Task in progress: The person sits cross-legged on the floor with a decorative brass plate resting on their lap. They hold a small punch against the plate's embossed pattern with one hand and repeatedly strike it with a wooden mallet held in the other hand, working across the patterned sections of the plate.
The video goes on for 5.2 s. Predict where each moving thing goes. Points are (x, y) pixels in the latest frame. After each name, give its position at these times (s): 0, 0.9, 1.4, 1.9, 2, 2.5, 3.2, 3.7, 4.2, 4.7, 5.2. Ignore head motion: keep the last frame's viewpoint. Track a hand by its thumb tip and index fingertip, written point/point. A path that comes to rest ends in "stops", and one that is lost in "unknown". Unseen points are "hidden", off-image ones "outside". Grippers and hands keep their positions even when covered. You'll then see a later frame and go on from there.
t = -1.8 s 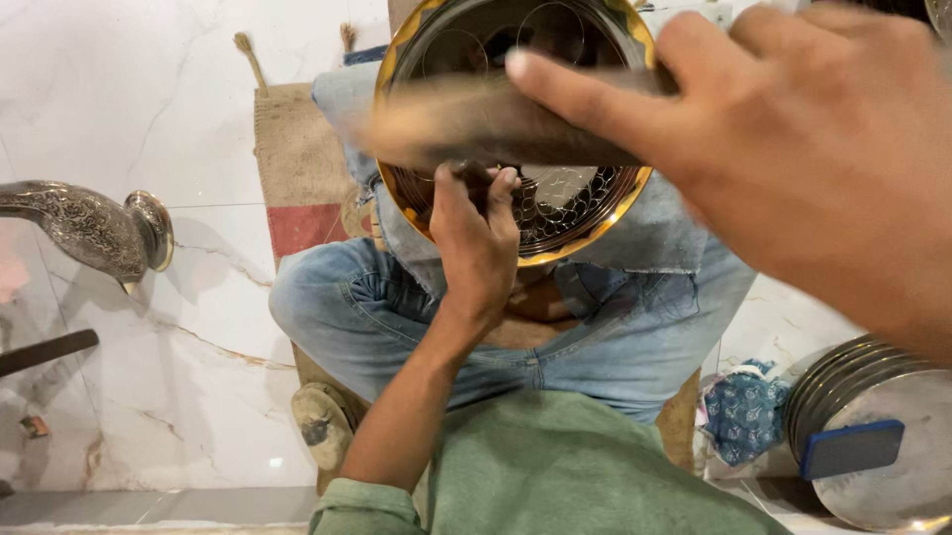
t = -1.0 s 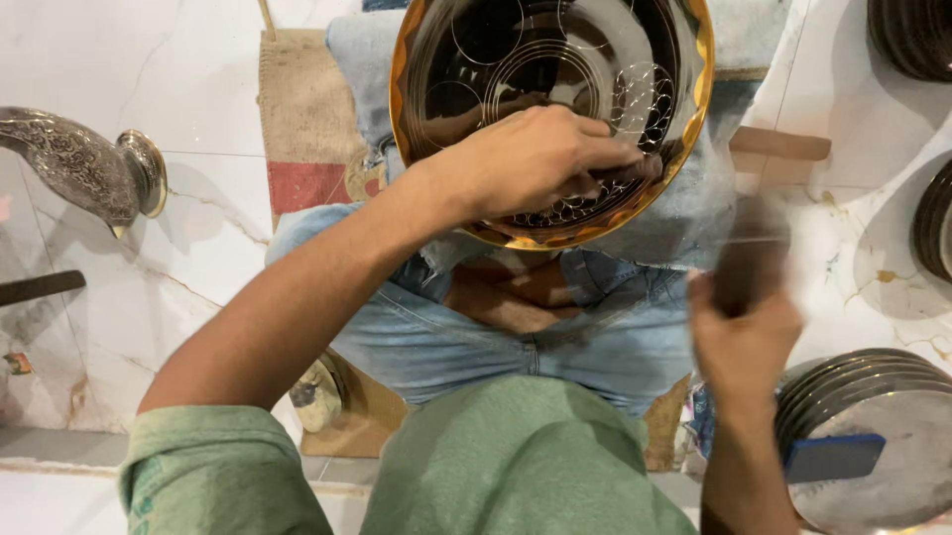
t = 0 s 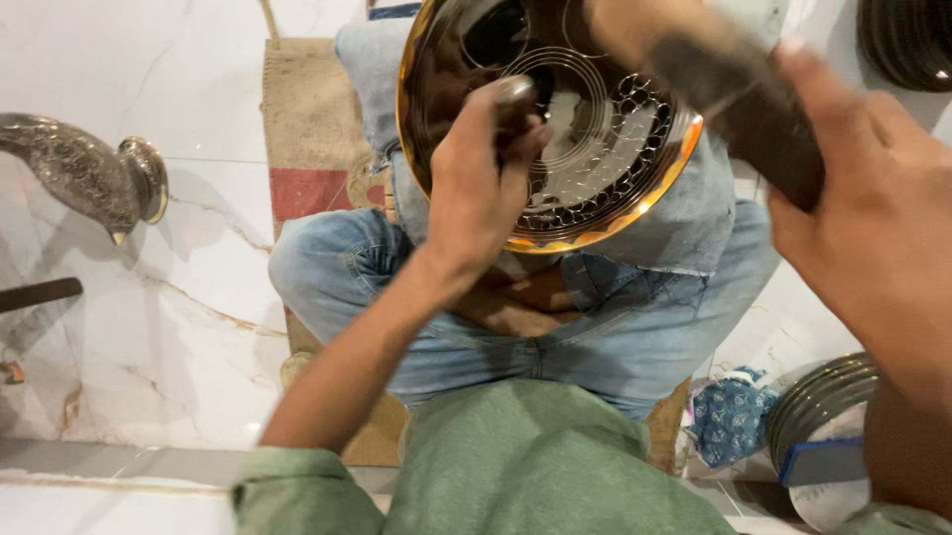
wooden mallet stick: (759, 119) (764, 159) (833, 266) (748, 110) (791, 76) (715, 110) (714, 96) (757, 109) (674, 290) (669, 289) (794, 278)
small metal punch: (515, 116) (597, 129) (622, 138) (557, 116) (542, 111) (515, 130) (524, 103) (367, 130) (404, 159) (428, 198) (446, 136)
dark brass plate with gold rim: (550, 101) (550, 101) (550, 101) (550, 101) (550, 101) (550, 101) (550, 101) (550, 101) (546, 87) (543, 83) (548, 95)
left hand: (538, 140)/(530, 98) (580, 155)/(615, 104) (584, 166)/(640, 118) (564, 139)/(561, 87) (553, 141)/(542, 88) (549, 135)/(523, 91) (551, 128)/(532, 86) (413, 107)/(385, 95) (416, 155)/(409, 148) (445, 191)/(429, 190) (485, 147)/(462, 117)
right hand: (769, 184)/(776, 64) (790, 228)/(821, 131) (764, 248)/(927, 220) (778, 145)/(776, 58) (791, 159)/(742, 63) (787, 149)/(771, 43) (726, 157)/(748, 18) (780, 203)/(827, 79) (633, 300)/(711, 258) (630, 284)/(702, 241) (703, 294)/(833, 290)

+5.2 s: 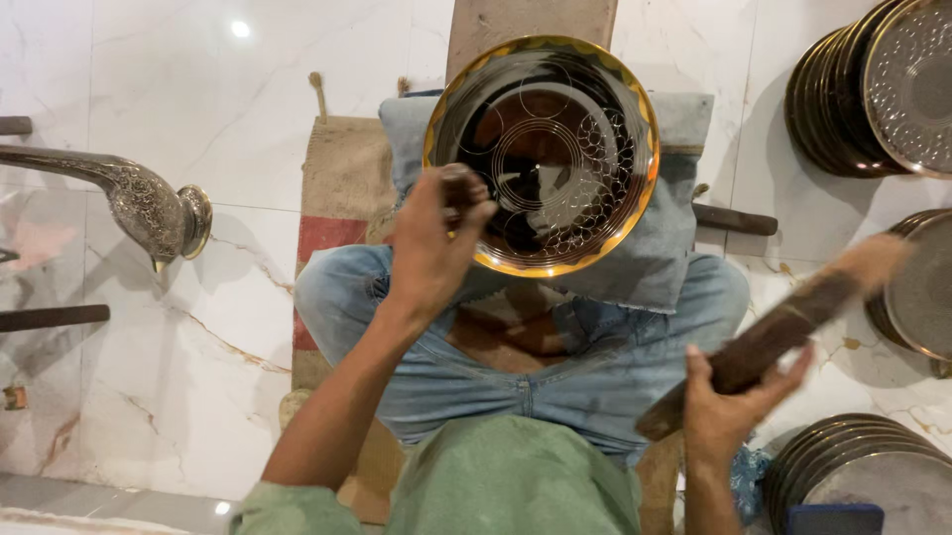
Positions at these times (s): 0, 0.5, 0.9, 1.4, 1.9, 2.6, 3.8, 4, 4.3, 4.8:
wooden mallet stick: (771, 339) (757, 299) (729, 203) (630, 189) (702, 227) (716, 321) (632, 149) (599, 160) (641, 184) (566, 141)
small metal punch: (458, 193) (577, 207) (562, 203) (490, 235) (544, 194) (604, 228) (515, 203) (496, 214) (501, 221) (485, 218)
left hand: (490, 204)/(472, 179) (564, 232)/(592, 183) (561, 226)/(580, 184) (515, 225)/(491, 217) (560, 228)/(568, 189) (573, 243)/(624, 215) (532, 213)/(521, 187) (523, 220)/(505, 213) (522, 219)/(503, 208) (514, 219)/(488, 209)
right hand: (689, 354)/(807, 351) (699, 338)/(792, 278) (709, 270)/(735, 170) (629, 209)/(509, 138) (735, 273)/(706, 183) (670, 349)/(763, 301) (657, 185)/(590, 74) (651, 200)/(545, 112) (693, 210)/(586, 146) (628, 168)/(500, 80)

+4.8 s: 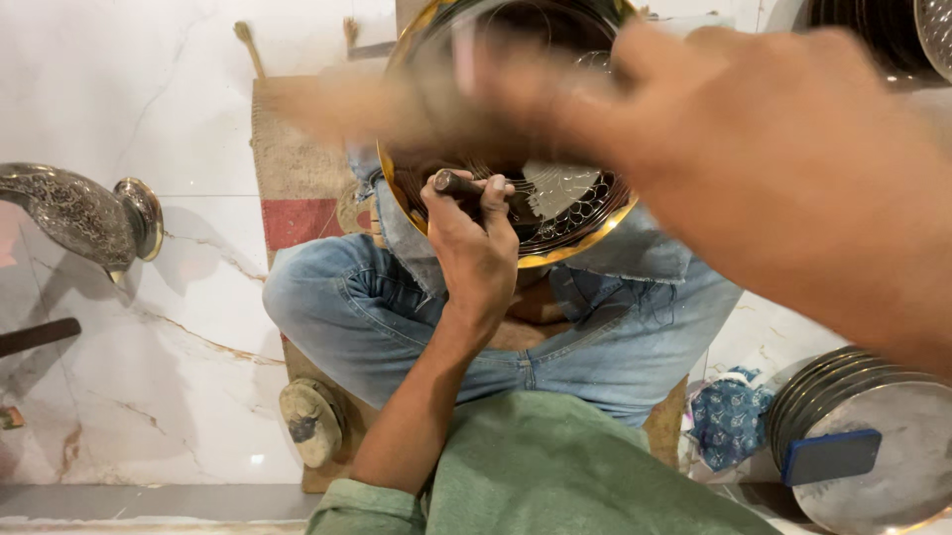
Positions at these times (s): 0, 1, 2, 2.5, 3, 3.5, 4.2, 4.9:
wooden mallet stick: (550, 111) (759, 222) (744, 226) (675, 162) (637, 131) (615, 115) (737, 221) (696, 315)
small metal punch: (464, 186) (579, 168) (587, 173) (511, 169) (475, 186) (485, 185) (586, 167) (597, 156)
left hand: (497, 183)/(467, 174) (577, 195)/(605, 144) (569, 206)/(602, 162) (520, 186)/(514, 139) (511, 189)/(479, 170) (520, 188)/(493, 172) (588, 207)/(608, 161) (584, 192)/(617, 140)
right hand: (630, 137)/(458, 37) (700, 254)/(781, 161) (702, 262)/(800, 171) (717, 190)/(667, 76) (731, 173)/(590, 85) (671, 162)/(615, 38) (712, 257)/(764, 188) (642, 336)/(738, 295)

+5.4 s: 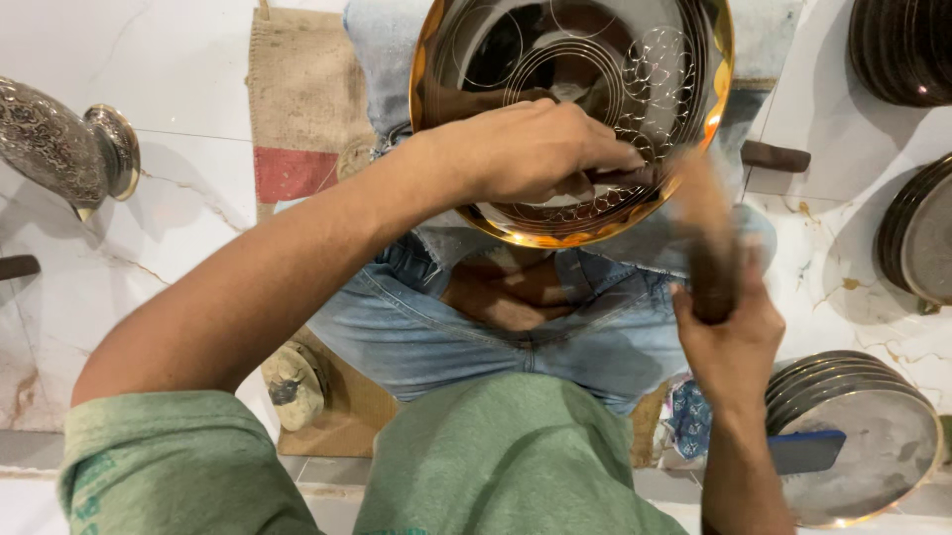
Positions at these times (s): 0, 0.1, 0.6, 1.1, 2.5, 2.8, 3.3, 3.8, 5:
wooden mallet stick: (711, 267) (782, 247) (739, 97) (664, 149) (749, 139) (694, 240) (680, 283) (681, 257) (705, 197)
small metal punch: (622, 175) (624, 163) (526, 128) (471, 176) (569, 136) (596, 163) (553, 71) (490, 97) (342, 78)
left hand: (590, 195)/(650, 162) (592, 189)/(649, 151) (542, 153)/(534, 103) (513, 165)/(484, 154) (578, 165)/(587, 121) (584, 190)/(622, 157) (563, 99)/(591, 49) (512, 91)/(497, 77) (352, 51)/(341, 43)
right hand: (677, 292)/(745, 246) (688, 279)/(763, 232) (762, 169)/(711, 35) (713, 175)/(572, 90) (733, 191)/(779, 84) (685, 289)/(735, 217) (631, 303)/(718, 261) (624, 265)/(720, 213) (641, 183)/(707, 134)

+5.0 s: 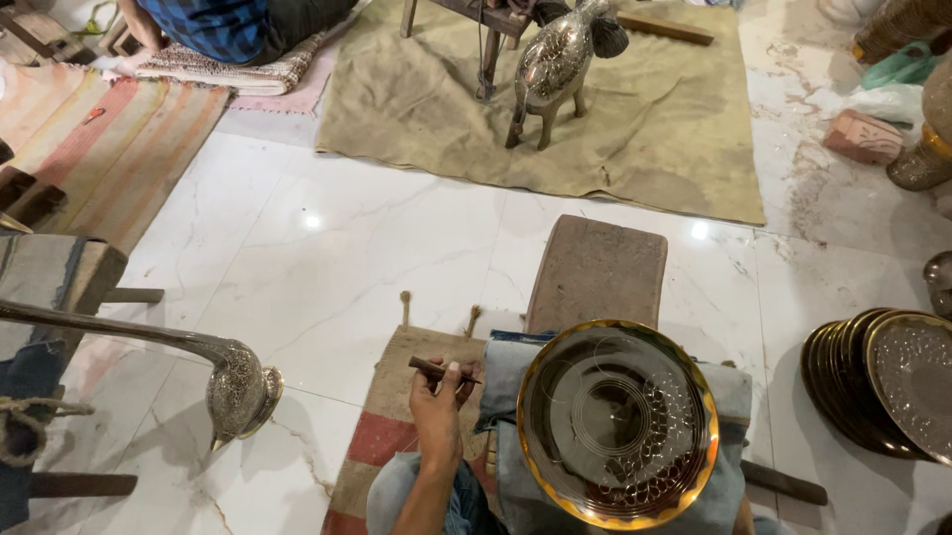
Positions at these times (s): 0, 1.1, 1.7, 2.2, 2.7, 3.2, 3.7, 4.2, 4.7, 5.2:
wooden mallet stick: (744, 520) outside outside (841, 469) (838, 524) outside (761, 512) (708, 411) (734, 455) outside
small metal punch: (440, 372) (441, 349) (655, 431) (653, 432) (658, 451) (664, 449) (648, 441) (562, 420) (613, 426) (651, 471)
left hand: (453, 356)/(445, 350) (477, 344)/(461, 331) (643, 458)/(671, 412) (641, 461)/(667, 416) (636, 472)/(674, 441) (635, 468)/(684, 440) (625, 461)/(656, 430) (583, 432)/(569, 408) (607, 449)/(628, 413) (621, 486)/(663, 467)
right hand: (677, 495)/(727, 456) (684, 508)/(738, 473) outside (799, 525)/(844, 470) outside/(848, 499) outside outside/(815, 479) (727, 446)/(657, 361) (753, 500)/(780, 418) outside

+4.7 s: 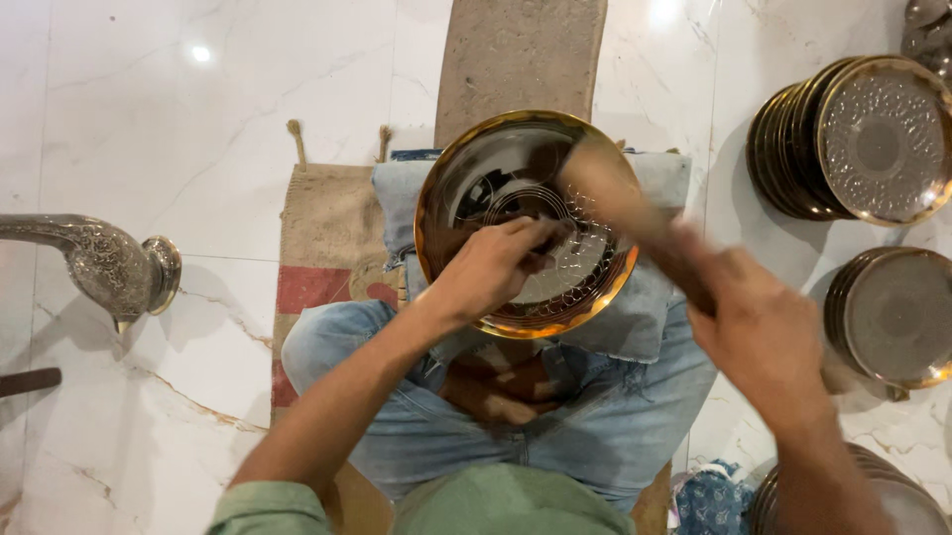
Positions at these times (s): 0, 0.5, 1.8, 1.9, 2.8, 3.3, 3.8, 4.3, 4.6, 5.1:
wooden mallet stick: (666, 250) (708, 342) (685, 201) (650, 222) (722, 244) (675, 346) (754, 301) (674, 220) (609, 232) (603, 217)
small metal punch: (547, 241) (586, 277) (530, 227) (509, 236) (549, 241) (580, 263) (572, 249) (515, 241) (480, 270) (501, 249)
left hand: (543, 263)/(563, 225) (557, 295)/(597, 271) (533, 251)/(534, 213) (523, 252)/(515, 220) (543, 265)/(555, 227) (562, 280)/(594, 251) (554, 274)/(583, 236) (519, 258)/(520, 226) (502, 264)/(484, 253) (519, 267)/(503, 244)
right hand: (680, 287)/(717, 206) (649, 366)/(722, 330) (684, 268)/(668, 181) (697, 269)/(639, 186) (706, 302)/(710, 220) (659, 384)/(715, 334) (687, 334)/(784, 286) (700, 281)/(689, 213) (667, 248)/(559, 193) (666, 257)/(574, 186)

